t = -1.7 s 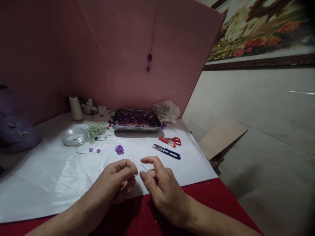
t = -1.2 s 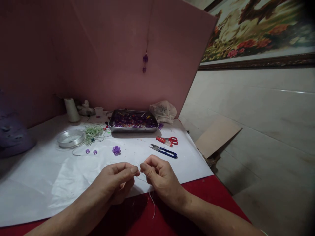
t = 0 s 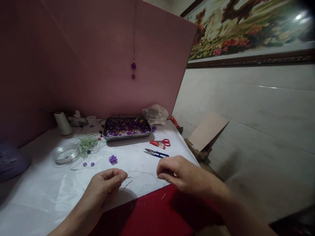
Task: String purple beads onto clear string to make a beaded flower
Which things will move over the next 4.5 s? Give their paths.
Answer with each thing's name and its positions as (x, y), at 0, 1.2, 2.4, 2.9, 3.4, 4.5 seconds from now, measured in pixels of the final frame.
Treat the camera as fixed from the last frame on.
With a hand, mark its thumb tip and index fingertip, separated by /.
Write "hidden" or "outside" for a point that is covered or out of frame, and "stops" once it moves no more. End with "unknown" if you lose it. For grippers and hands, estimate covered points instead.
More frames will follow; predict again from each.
clear beading string: (140, 174) (137, 175) (135, 181) (133, 176) (132, 177) (138, 176)
left hand: (128, 170)/(123, 181) (124, 169)/(119, 179) (126, 175)/(116, 186) (123, 170)/(113, 181) (126, 171)/(114, 184) (135, 180)/(128, 186)
right hand: (162, 175)/(159, 180) (193, 160)/(191, 167) (119, 210)/(118, 200) (133, 185)/(137, 172) (132, 189)/(131, 165) (150, 179)/(134, 170)

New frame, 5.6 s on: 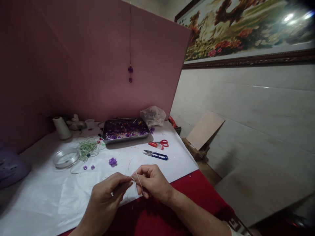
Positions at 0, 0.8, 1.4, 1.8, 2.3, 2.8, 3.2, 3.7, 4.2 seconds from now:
clear beading string: (136, 179) (136, 180) (135, 179) (135, 179) (137, 179) (138, 179) (138, 181) (138, 185) (138, 178)
left hand: (133, 184)/(135, 186) (133, 182)/(135, 186) (133, 183)/(135, 183) (133, 183)/(135, 187) (135, 186)/(140, 184) (136, 186)/(138, 185) (138, 187)/(139, 185) (140, 190)/(138, 192) (132, 180)/(128, 174)
right hand: (131, 175)/(134, 182) (134, 173)/(133, 177) (135, 175)/(133, 172) (135, 174)/(133, 172) (135, 175)/(132, 172) (138, 171)/(136, 168) (139, 170)/(137, 168) (138, 170)/(136, 167) (151, 164)/(146, 163)

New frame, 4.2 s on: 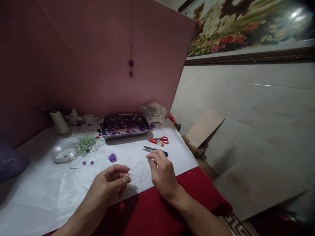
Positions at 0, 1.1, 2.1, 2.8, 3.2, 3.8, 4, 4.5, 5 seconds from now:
clear beading string: (138, 174) (134, 178) (135, 173) (133, 175) (135, 176) (134, 174) (130, 176) (130, 179) (129, 179)
left hand: (132, 175)/(128, 170) (135, 179)/(133, 181) (133, 172)/(131, 181) (132, 171)/(128, 181) (133, 170)/(123, 183) (127, 171)/(121, 181) (127, 170)/(121, 180) (127, 170)/(119, 183) (129, 173)/(123, 183)
right hand: (151, 161)/(146, 159) (137, 183)/(133, 182) (139, 178)/(137, 178) (137, 182)/(135, 183) (158, 173)/(154, 181) (140, 165)/(141, 168) (133, 184)/(135, 181) (132, 195)/(131, 197) (138, 191)/(136, 194)

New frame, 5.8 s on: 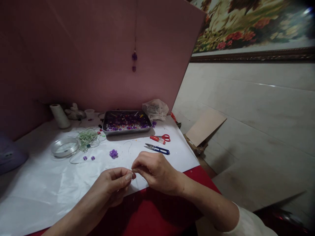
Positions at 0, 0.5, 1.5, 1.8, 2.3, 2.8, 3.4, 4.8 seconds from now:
left hand: (137, 172)/(130, 182) (138, 173)/(133, 179) (134, 171)/(133, 175) (134, 169)/(133, 172) (135, 174)/(136, 170) (136, 174)/(136, 179) (133, 168)/(130, 178) (139, 175)/(133, 186)
right hand: (137, 169)/(134, 172) (138, 168)/(129, 172) (133, 170)/(136, 175) (133, 167)/(136, 171) (135, 174)/(135, 176) (136, 178)/(135, 180) (135, 167)/(136, 172) (138, 167)/(134, 171)

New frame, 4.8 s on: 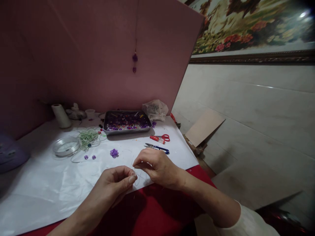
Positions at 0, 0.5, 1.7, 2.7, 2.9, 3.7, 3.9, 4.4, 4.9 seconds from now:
clear beading string: (136, 173) (137, 171) (134, 165) (131, 184) (136, 180) (133, 174) (133, 174) (130, 179) (130, 180)
left hand: (139, 173)/(134, 183) (138, 172)/(135, 181) (127, 161)/(124, 167) (127, 162)/(124, 166) (128, 162)/(125, 168) (133, 168)/(124, 179) (133, 170)/(124, 180) stops
right hand: (139, 166)/(134, 169) (137, 163)/(135, 167) (146, 145)/(143, 145) (166, 227)/outside (173, 178)/(158, 200) (140, 178)/(134, 175) (140, 178)/(134, 172) (133, 193)/(128, 198) (133, 192)/(128, 199)

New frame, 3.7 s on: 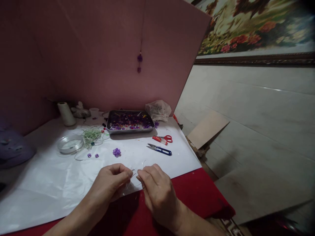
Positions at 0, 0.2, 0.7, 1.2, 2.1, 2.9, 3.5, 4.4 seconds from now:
clear beading string: (136, 174) (136, 174) (133, 179) (133, 180) (136, 181) (137, 182) stops
left hand: (136, 168)/(127, 178) (136, 170)/(126, 179) (134, 171)/(127, 179) (135, 172)/(127, 179) (136, 170)/(130, 178) (137, 170)/(131, 180) (140, 172)/(133, 179) (140, 178)/(142, 187)
right hand: (143, 178)/(137, 176) (143, 178)/(137, 172) (136, 193)/(130, 198) (135, 192)/(131, 199) (141, 176)/(138, 174) (142, 171)/(141, 161) (145, 174)/(137, 162) (137, 165)/(137, 177)

